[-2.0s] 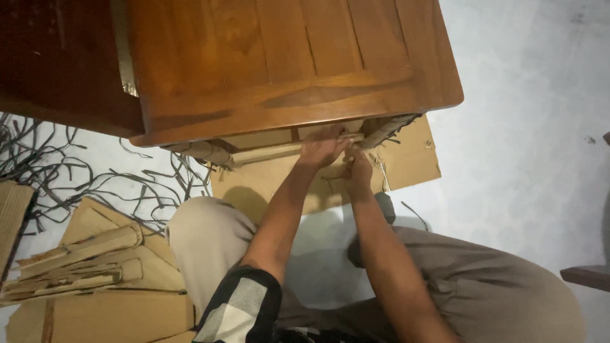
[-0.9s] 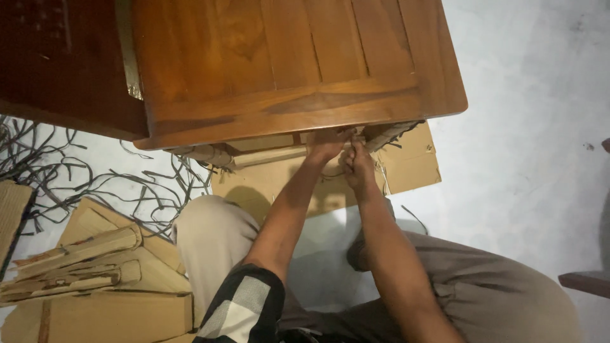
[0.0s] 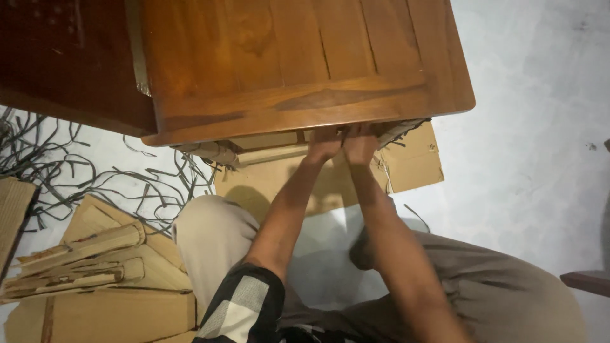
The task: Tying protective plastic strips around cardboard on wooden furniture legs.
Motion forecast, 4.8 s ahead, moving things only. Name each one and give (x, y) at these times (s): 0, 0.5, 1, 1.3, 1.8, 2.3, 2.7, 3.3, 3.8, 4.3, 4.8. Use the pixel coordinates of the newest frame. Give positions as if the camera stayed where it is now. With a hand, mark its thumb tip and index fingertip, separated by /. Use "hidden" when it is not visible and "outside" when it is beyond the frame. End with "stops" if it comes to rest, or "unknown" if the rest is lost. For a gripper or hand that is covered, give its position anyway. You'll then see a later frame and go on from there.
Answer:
black plastic strip: (343, 134) (342, 133) (357, 134) (354, 136) (353, 144) (348, 137) (348, 137) (347, 134) (347, 137) (352, 141) (349, 136)
left hand: (345, 130)/(340, 133) (346, 138)/(351, 130) (350, 129)/(347, 127) (342, 126)/(347, 116) (341, 133)/(341, 122) (343, 122)/(337, 121) (346, 119)/(344, 116) (344, 121)/(345, 118) (344, 115)/(342, 115) (352, 134)/(351, 130) (350, 136)/(349, 131)
right hand: (353, 128)/(354, 130) (347, 118)/(357, 117) (350, 144)/(365, 138) (357, 151)/(354, 149) (346, 151)/(349, 149) (350, 146)/(349, 153) (352, 152)/(350, 151) (358, 153)/(358, 156) (354, 152)/(353, 154) (352, 147)/(355, 146) (351, 136)/(351, 137)

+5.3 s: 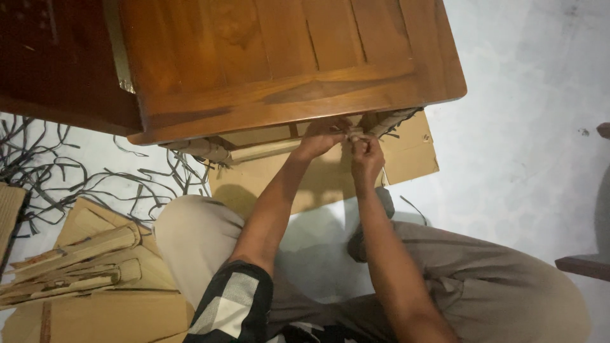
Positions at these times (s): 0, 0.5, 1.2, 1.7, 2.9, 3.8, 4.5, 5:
left hand: (346, 138)/(348, 127) (346, 138)/(349, 127) (345, 123)/(339, 122) (347, 146)/(349, 135) (347, 146)/(350, 129) (348, 131)/(347, 134) (350, 144)/(350, 131) (353, 137)/(350, 134)

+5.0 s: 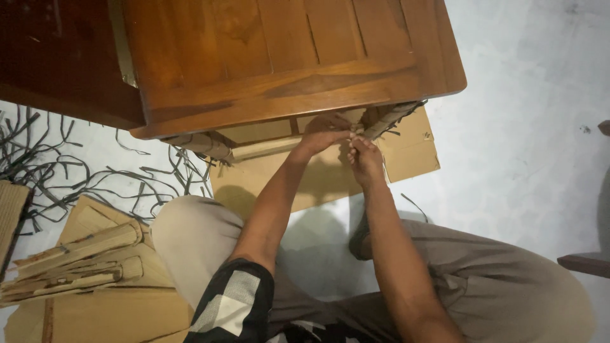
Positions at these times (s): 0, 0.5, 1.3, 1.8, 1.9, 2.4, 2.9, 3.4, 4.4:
left hand: (354, 136)/(350, 133) (352, 134)/(348, 136) (353, 129)/(347, 128) (343, 122)/(340, 123) (341, 120)/(338, 123) (342, 115)/(334, 120) (343, 121)/(340, 118) (348, 125)/(344, 119) (347, 132)/(345, 129)
right hand: (353, 140)/(354, 138) (355, 137)/(353, 135) (354, 138)/(355, 135) (354, 143)/(355, 145) (353, 142)/(356, 145) (356, 144)/(356, 148) (348, 146)/(352, 150) (348, 136)/(346, 139) (354, 132)/(353, 136)

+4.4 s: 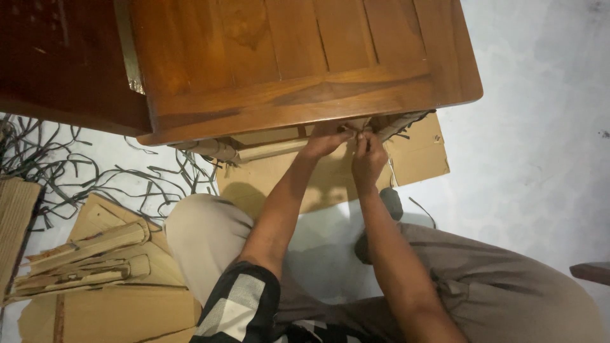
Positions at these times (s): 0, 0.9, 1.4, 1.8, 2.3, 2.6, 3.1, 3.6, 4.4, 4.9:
black plastic strip: (356, 131) (355, 131) (355, 133) (355, 131) (355, 132) (351, 133) (352, 134) (355, 135) (372, 151) (372, 151)
left hand: (355, 133)/(353, 130) (355, 133)/(354, 131) (354, 136)/(354, 132) (354, 132)/(354, 129) (350, 137)/(352, 132) (350, 136)/(354, 132) (350, 133)/(352, 129) (350, 133)/(351, 127) (340, 128)/(341, 123) (305, 171)/(309, 165)
right hand: (362, 133)/(361, 137) (360, 135)/(359, 139) (358, 137)/(358, 140) (360, 138)/(357, 135) (358, 138)/(359, 135) (356, 138)/(356, 134) (357, 141)/(358, 142) (358, 147)/(359, 150) (343, 182)/(343, 184) (333, 188)/(332, 186)

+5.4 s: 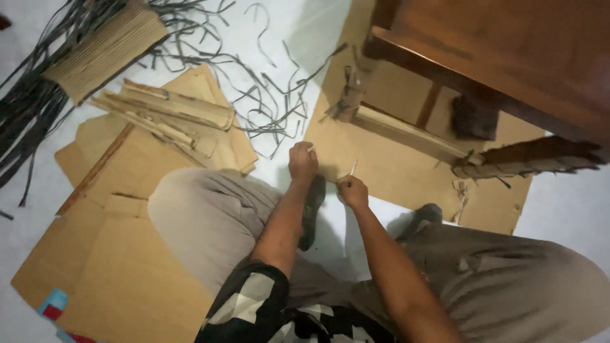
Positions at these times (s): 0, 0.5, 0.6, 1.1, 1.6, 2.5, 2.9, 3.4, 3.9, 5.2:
black plastic strip: (297, 129) (297, 129) (295, 134) (366, 151) (387, 165) (405, 167) (397, 170) (407, 168) (408, 159) (414, 146)
left hand: (312, 150)/(313, 145) (294, 157)/(293, 143) (296, 157)/(292, 143) (361, 162)/(363, 158) (393, 154)/(391, 144) (409, 161)/(417, 144) (405, 151)/(408, 143) (435, 138)/(433, 140) (423, 143)/(420, 141) (428, 141)/(424, 136)
right hand: (340, 183)/(339, 181) (339, 191)/(338, 190) (339, 192)/(339, 190) (366, 157)/(360, 158) (393, 167)/(390, 173) (420, 165)/(418, 167) (420, 159)/(419, 162) (421, 158)/(417, 161) (412, 162)/(405, 163) (450, 143)/(445, 143)

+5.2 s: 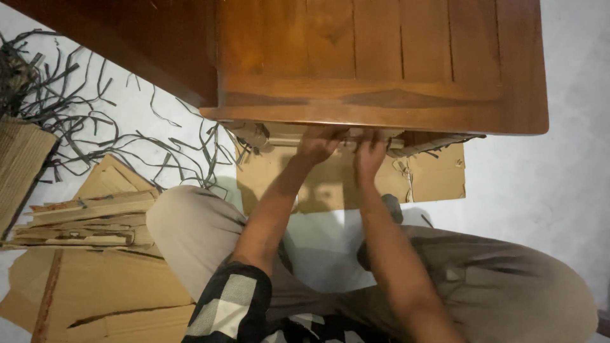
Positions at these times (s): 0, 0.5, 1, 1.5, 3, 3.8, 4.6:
right hand: (369, 129)/(367, 129) (361, 149)/(347, 150) (342, 153)/(339, 158) (353, 155)/(353, 160) (354, 144)/(356, 146) (356, 143)/(354, 144) (355, 151)/(355, 153)

